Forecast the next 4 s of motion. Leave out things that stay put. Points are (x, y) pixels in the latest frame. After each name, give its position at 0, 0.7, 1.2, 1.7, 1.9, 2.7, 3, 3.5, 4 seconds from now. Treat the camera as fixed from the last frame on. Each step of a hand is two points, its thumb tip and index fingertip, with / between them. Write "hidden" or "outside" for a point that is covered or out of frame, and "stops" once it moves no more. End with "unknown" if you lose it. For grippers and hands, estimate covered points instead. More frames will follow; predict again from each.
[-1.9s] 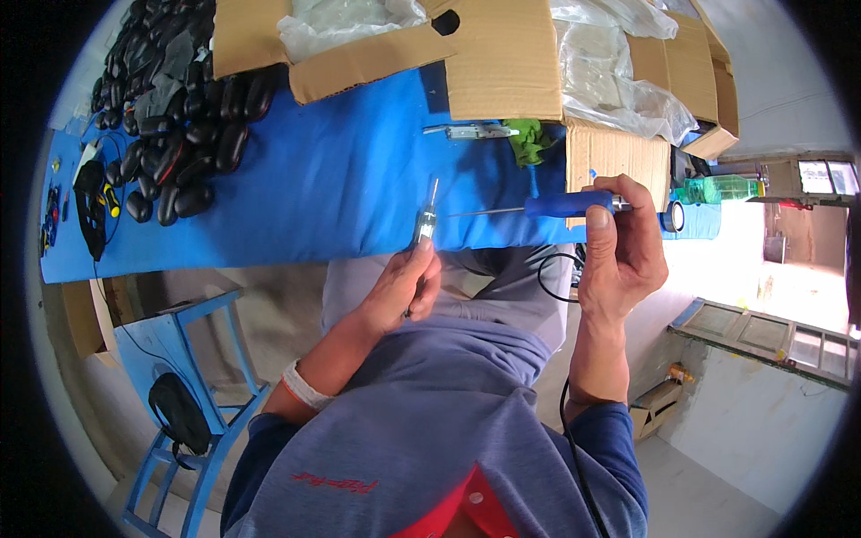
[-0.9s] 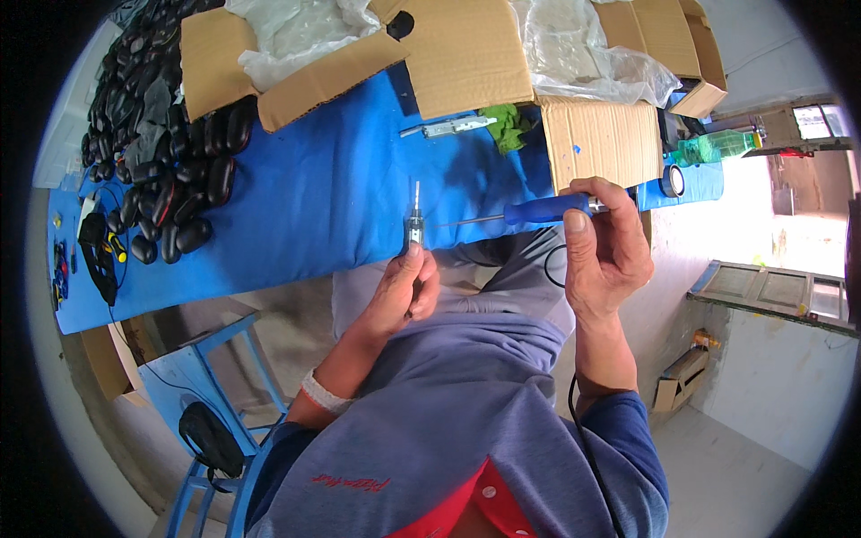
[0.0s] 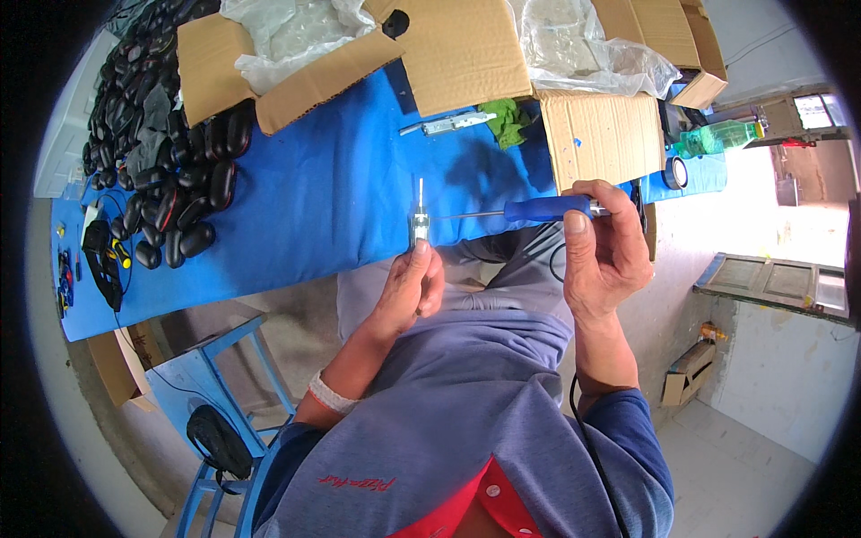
right hand: (565, 213)/(590, 187) (570, 222)/(594, 193) (570, 220)/(593, 192) (575, 220)/(600, 192) (574, 221)/(598, 192) stops

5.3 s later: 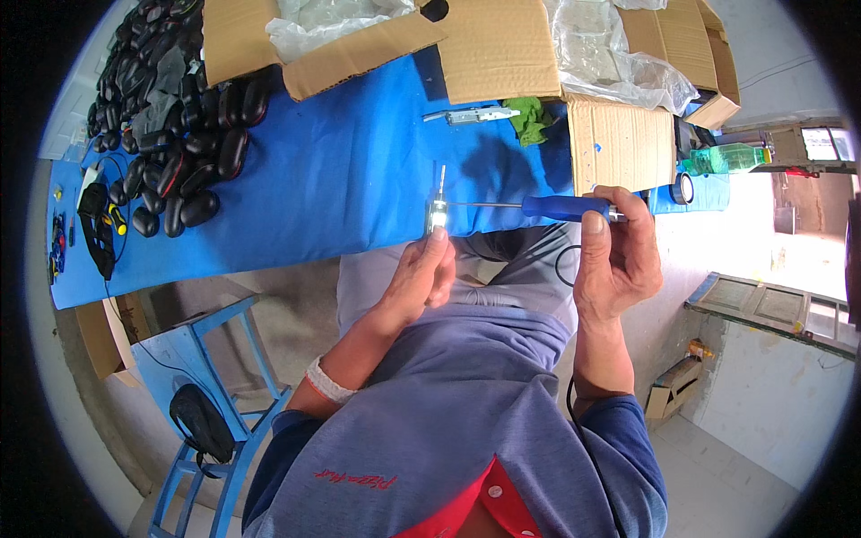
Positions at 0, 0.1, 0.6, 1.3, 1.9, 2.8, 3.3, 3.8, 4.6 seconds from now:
blue-handled screwdriver: (538, 207) (537, 206) (516, 178) (492, 161) (497, 149) (480, 160) (511, 184) (545, 189) (537, 191)
right hand: (584, 216)/(611, 190) (584, 215)/(609, 190) (554, 163)/(592, 119) (560, 108)/(521, 89) (583, 84)/(538, 88) (552, 93)/(486, 96) (581, 109)/(521, 145) (646, 144)/(572, 157) (639, 151)/(560, 161)

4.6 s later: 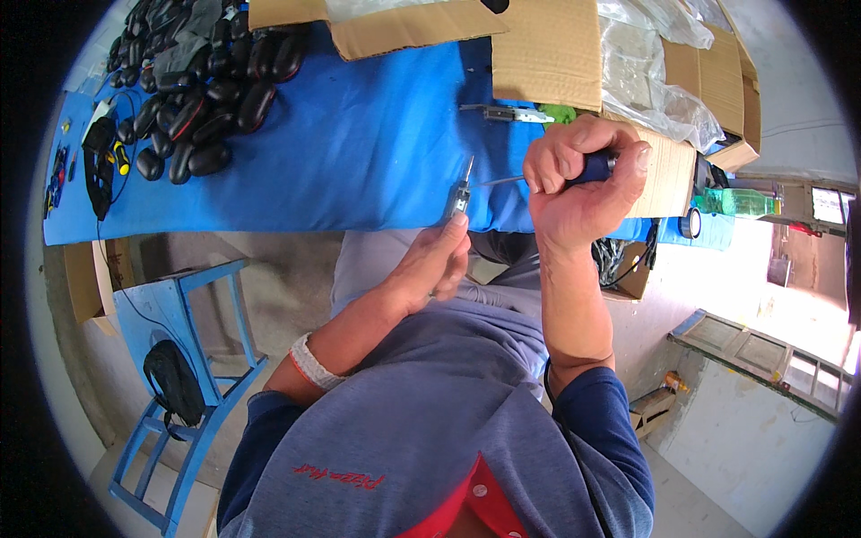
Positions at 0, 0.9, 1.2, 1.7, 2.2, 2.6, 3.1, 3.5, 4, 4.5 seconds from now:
blue-handled screwdriver: (557, 172) (518, 150) (500, 169) (572, 226) (568, 232) stops
small metal latch with pin: (459, 203) (458, 203) (464, 209) (468, 224) (470, 230) stops
left hand: (459, 212)/(454, 254) (459, 211)/(455, 255) (465, 217)/(460, 259) (470, 235)/(463, 276) (471, 238)/(466, 280) stops
right hand: (654, 151)/(582, 149) (608, 90)/(534, 87) (592, 107)/(548, 115) (662, 197)/(618, 199) (664, 206)/(613, 209) (666, 213)/(615, 213) (673, 214)/(621, 214) stops

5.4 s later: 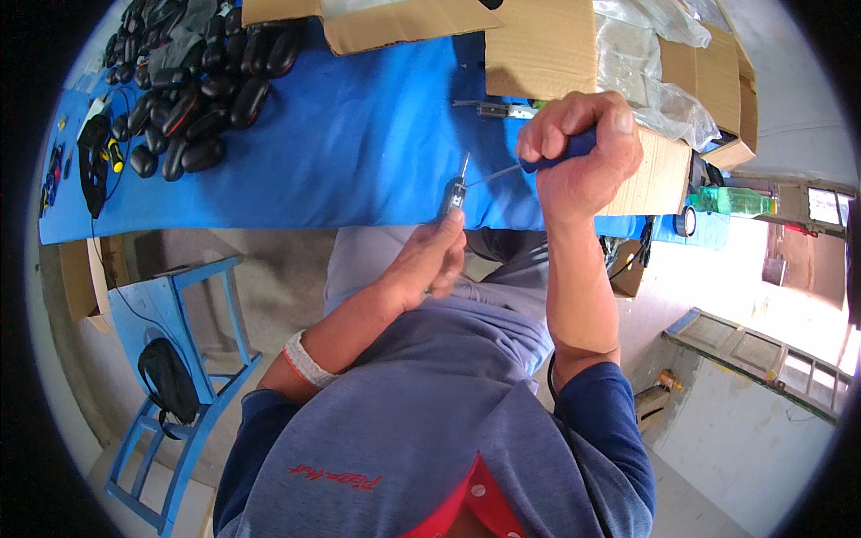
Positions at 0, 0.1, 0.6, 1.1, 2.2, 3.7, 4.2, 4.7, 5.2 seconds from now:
blue-handled screwdriver: (535, 160) (530, 153) (523, 152) (534, 157) (538, 166) (551, 183) (550, 181) (557, 183) (590, 220)
small metal latch with pin: (453, 199) (453, 199) (455, 207) (455, 208) (457, 209) (455, 209) (456, 209) (456, 210) (455, 220)
left hand: (456, 208)/(451, 252) (456, 208)/(450, 252) (457, 217)/(451, 259) (458, 218)/(453, 259) (458, 219)/(452, 261) (456, 218)/(453, 260) (457, 218)/(454, 259) (457, 220)/(453, 260) (456, 231)/(450, 267)
right hand: (625, 110)/(565, 126) (614, 101)/(551, 108) (559, 106)/(584, 83) (582, 121)/(587, 94) (570, 148)/(589, 108) (603, 175)/(618, 147) (603, 171)/(617, 145) (614, 173)/(628, 147) (641, 219)/(657, 199)

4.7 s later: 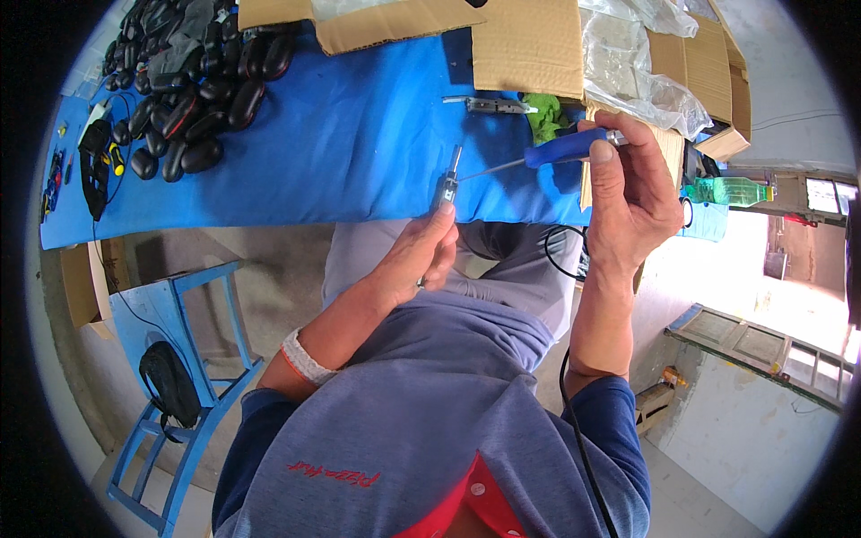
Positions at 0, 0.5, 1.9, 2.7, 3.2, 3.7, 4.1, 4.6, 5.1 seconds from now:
blue-handled screwdriver: (541, 155) (579, 194) (566, 223) (576, 225) (575, 230) (574, 236) (557, 266) (544, 291) (525, 312)
small metal latch with pin: (447, 194) (446, 204) hidden (447, 215) (449, 220) (450, 222) (450, 223) (450, 227) (451, 232)
right hand: (597, 141)/(609, 115) (631, 191)/(645, 170) (607, 238)/(639, 220) (620, 243)/(650, 224) unknown

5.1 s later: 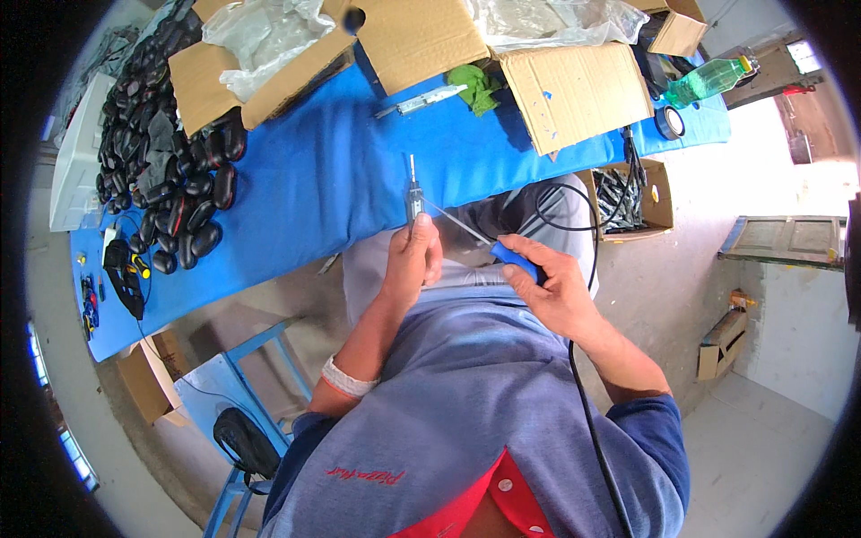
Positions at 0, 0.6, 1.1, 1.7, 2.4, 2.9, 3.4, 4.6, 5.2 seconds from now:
blue-handled screwdriver: (503, 253) (522, 254) (523, 254) (472, 196) (459, 194) (449, 195) (446, 195) outside (513, 68)
small metal latch with pin: (414, 206) (420, 212) (421, 213) (429, 216) (433, 217) (434, 217) (436, 218) (433, 215) (443, 216)
left hand: (421, 214)/(430, 244) (428, 219)/(431, 256) (430, 221)/(432, 258) (436, 224)/(440, 262) (439, 225)/(447, 260) (442, 228)/(452, 258) (441, 224)/(450, 259) (440, 224)/(451, 262) (444, 228)/(455, 265)
right hand: (513, 273)/(508, 241) (527, 273)/(519, 243) (529, 271)/(521, 243) (446, 207)/(456, 206) (441, 206)/(453, 201) (448, 208)/(447, 189) (447, 203)/(447, 186) (375, 24)/(389, 30) (517, 78)/(516, 75)

